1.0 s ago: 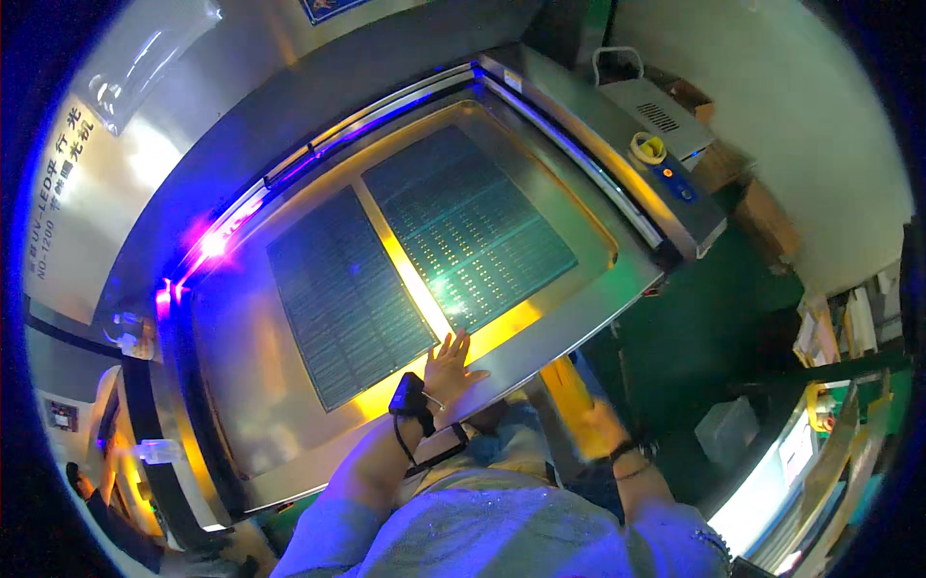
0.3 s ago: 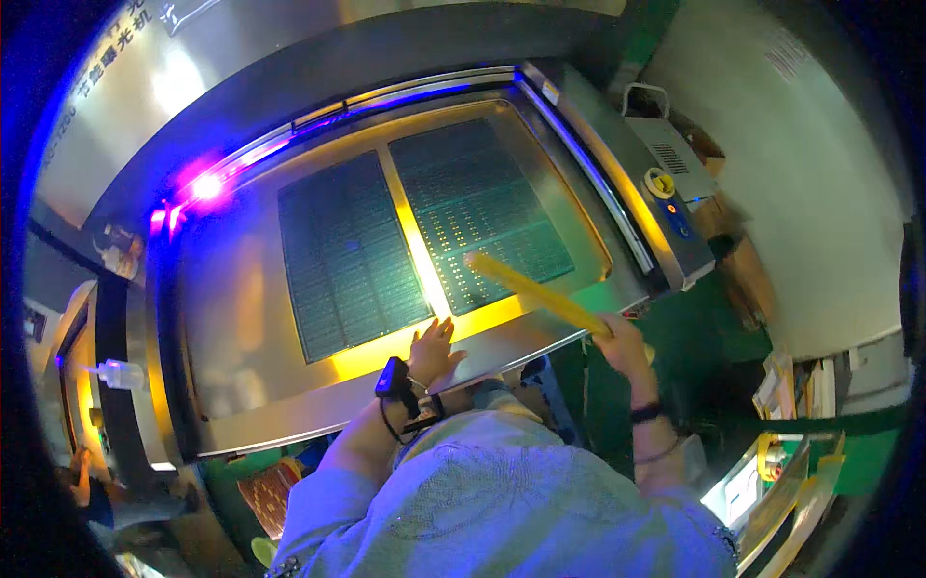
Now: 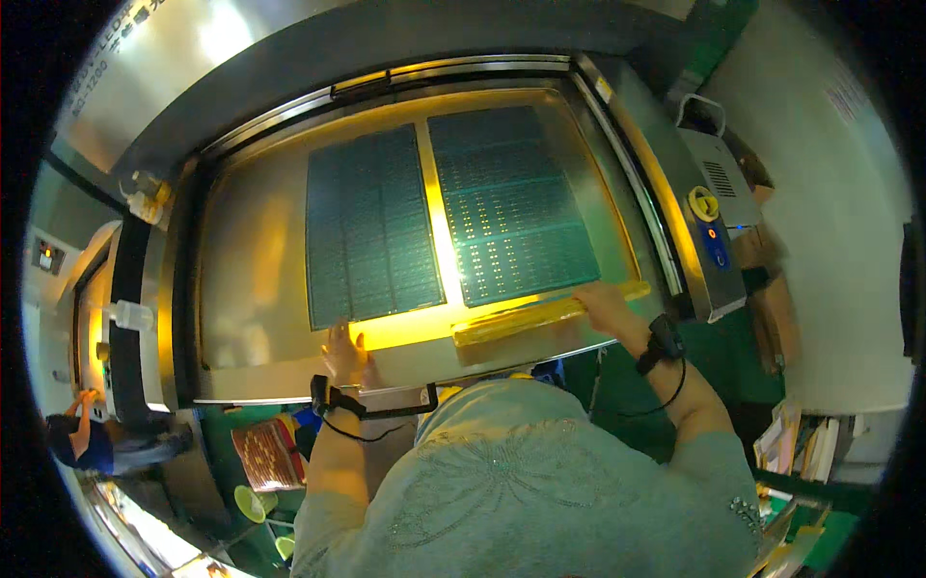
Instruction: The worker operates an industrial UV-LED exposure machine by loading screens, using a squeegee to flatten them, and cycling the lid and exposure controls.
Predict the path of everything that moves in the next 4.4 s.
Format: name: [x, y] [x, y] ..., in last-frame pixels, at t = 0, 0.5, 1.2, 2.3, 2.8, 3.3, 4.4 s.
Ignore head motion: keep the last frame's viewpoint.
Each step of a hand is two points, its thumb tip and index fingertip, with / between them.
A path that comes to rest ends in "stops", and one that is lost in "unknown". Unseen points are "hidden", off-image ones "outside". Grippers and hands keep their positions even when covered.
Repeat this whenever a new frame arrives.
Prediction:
long yellow squeegee: [541, 321] [541, 328] [542, 328] [543, 330] [543, 291] [477, 110] [360, 139]
left hand: [360, 336]/[346, 323] [352, 349]/[336, 331] [352, 351]/[337, 331] [352, 352]/[336, 332] [353, 361]/[337, 340] unknown
right hand: [580, 309]/[570, 299] [564, 348]/[551, 311] [566, 346]/[552, 311] [567, 350]/[553, 312] [574, 284]/[550, 266] [519, 114]/[503, 104] [397, 134]/[391, 130]

